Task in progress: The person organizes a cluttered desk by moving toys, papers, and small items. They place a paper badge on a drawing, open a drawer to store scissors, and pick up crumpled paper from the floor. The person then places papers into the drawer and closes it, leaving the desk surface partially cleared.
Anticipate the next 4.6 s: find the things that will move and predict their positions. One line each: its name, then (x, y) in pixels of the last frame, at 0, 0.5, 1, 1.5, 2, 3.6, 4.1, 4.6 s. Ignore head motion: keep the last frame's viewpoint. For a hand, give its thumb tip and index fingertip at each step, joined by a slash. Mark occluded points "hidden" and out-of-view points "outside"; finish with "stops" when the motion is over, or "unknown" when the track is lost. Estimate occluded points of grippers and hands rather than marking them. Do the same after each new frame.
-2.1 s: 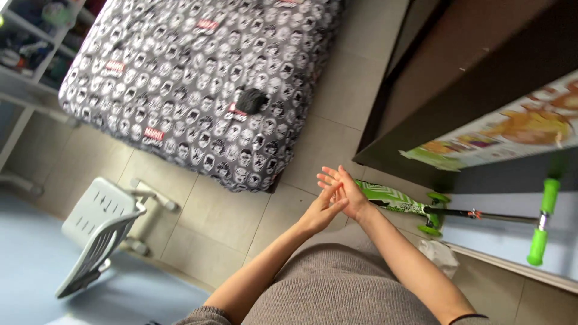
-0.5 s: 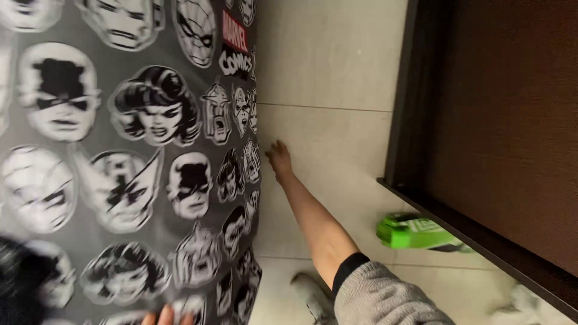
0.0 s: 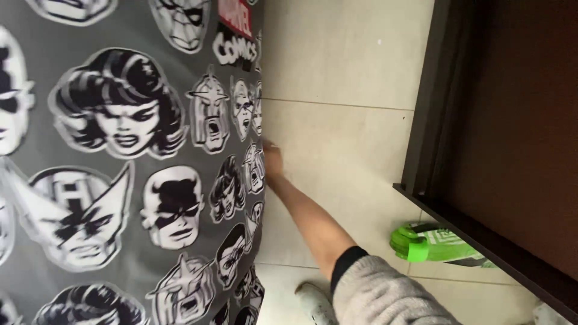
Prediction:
small white paper scrap: hidden (337, 187) (328, 210) (361, 314) outside (293, 309) (295, 303) outside
right hand: (257, 151)/(256, 145) (354, 189)/(360, 183) (339, 213)/(339, 211) (374, 301)/(374, 296) outside (309, 292)/(309, 291) (310, 293)/(311, 293) outside

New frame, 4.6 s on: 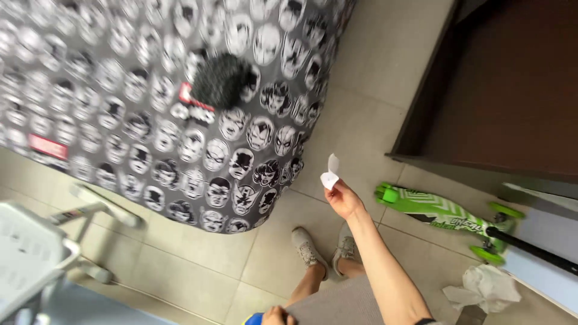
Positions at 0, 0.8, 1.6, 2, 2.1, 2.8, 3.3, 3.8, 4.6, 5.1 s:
small white paper scrap: (331, 175) outside outside outside outside outside outside hidden hidden hidden
left hand: (293, 313)/(284, 313) outside outside outside outside outside outside outside outside outside
right hand: (332, 181)/(331, 173) (524, 300)/(523, 293) outside outside outside outside outside outside outside outside

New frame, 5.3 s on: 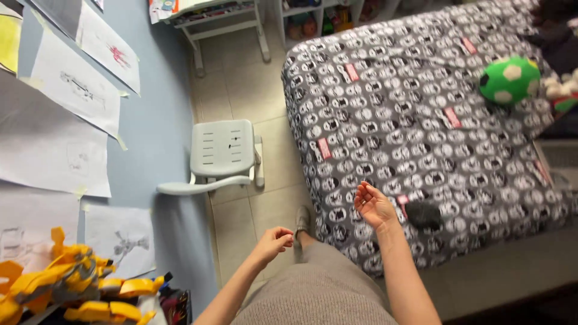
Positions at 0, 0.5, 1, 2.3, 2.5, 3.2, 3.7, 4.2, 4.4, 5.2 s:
left hand: (291, 236)/(293, 234) (279, 135)/(281, 134) (240, 62)/(243, 63) outside outside/(179, 7) outside outside outside outside outside
right hand: (367, 187)/(364, 183) (351, 103)/(348, 100) (305, 42)/(303, 42) outside outside outside outside outside outside outside

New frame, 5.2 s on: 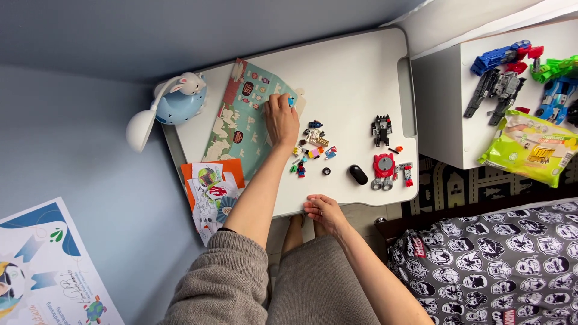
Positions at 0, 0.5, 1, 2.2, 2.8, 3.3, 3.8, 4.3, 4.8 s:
flattened teal printed cardboard box: (252, 117) (252, 117) (252, 117) (263, 142) (261, 164) (261, 165) (261, 177) (262, 195) (285, 207)
stack of drawings with orange sheet and paper badge: (213, 197) (213, 197) (213, 197) (228, 202) (243, 190) (247, 179) (245, 190) (248, 207) (269, 220)
purple and blue Lego figure: (291, 101) (328, 115) stops
left hand: (293, 110)/(288, 97) (310, 117)/(303, 107) (233, 162)/(227, 157) (210, 225)/(195, 226) (215, 213)/(211, 211) (220, 203)/(217, 204) (224, 213)/(222, 207) (230, 227)/(229, 221) (250, 245)/(250, 242)
right hand: (311, 199)/(308, 197) (306, 192)/(302, 189) (283, 181)/(285, 173) (285, 185)/(279, 179) (284, 204)/(276, 198) (281, 207)/(273, 199) (286, 206)/(284, 199) (273, 226)/(273, 216) (302, 232)/(306, 233)

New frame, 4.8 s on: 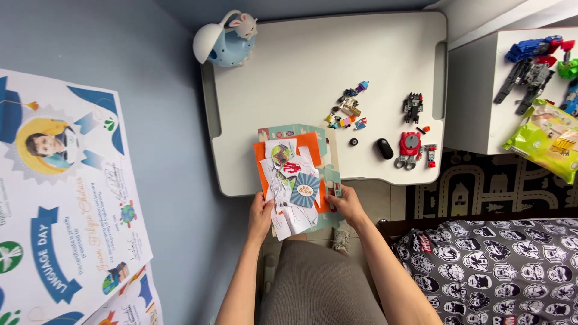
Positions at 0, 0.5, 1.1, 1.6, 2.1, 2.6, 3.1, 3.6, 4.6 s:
flattened teal printed cardboard box: (309, 172) (398, 218) (443, 259) (433, 260) (420, 258) (405, 252) (380, 241) (342, 213) (346, 220)
stack of drawings with orange sheet and paper badge: (291, 183) (364, 216) (403, 253) (394, 253) (383, 248) (370, 237) (347, 215) (322, 189) (317, 187)
gray desk drawer: hidden hidden (326, 172) (327, 187) (326, 205) (324, 216) (330, 216) stops
left hand: (272, 199)/(272, 197) (321, 186)/(319, 185) (320, 176)/(322, 168) (327, 192)/(324, 191) (329, 221)/(323, 221) (331, 236)/(324, 237) (330, 240)/(328, 241) (312, 243)/(310, 242) (262, 259)/(272, 255)
right hand: (324, 196)/(328, 197) (394, 234)/(397, 237) (432, 271)/(436, 273) (422, 271)/(423, 270) (406, 268)/(408, 269) (388, 261)/(393, 260) (352, 241)/(357, 238) (316, 208)/(322, 204) (400, 246)/(397, 246)

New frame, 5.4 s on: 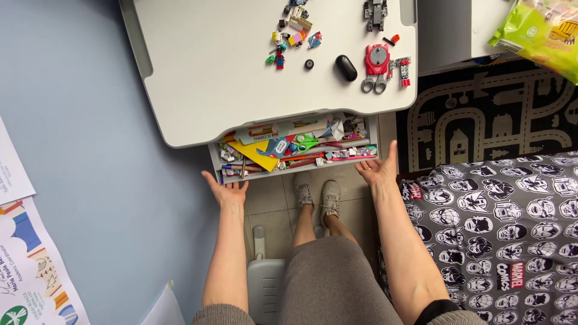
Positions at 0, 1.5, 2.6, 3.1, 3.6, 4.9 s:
gray desk drawer: (294, 149) (296, 119) hidden hidden hidden hidden
left hand: (204, 173)/(220, 182) (197, 122)/(211, 136) (245, 140)/(253, 144) (264, 69)/(263, 69) (263, 71)/(263, 71) (259, 65)/(263, 64)
right hand: (393, 141)/(377, 161) (388, 99)/(373, 97) (356, 154)/(367, 137) (360, 94)/(364, 86) (316, 43)/(319, 22) (318, 40)/(318, 40)

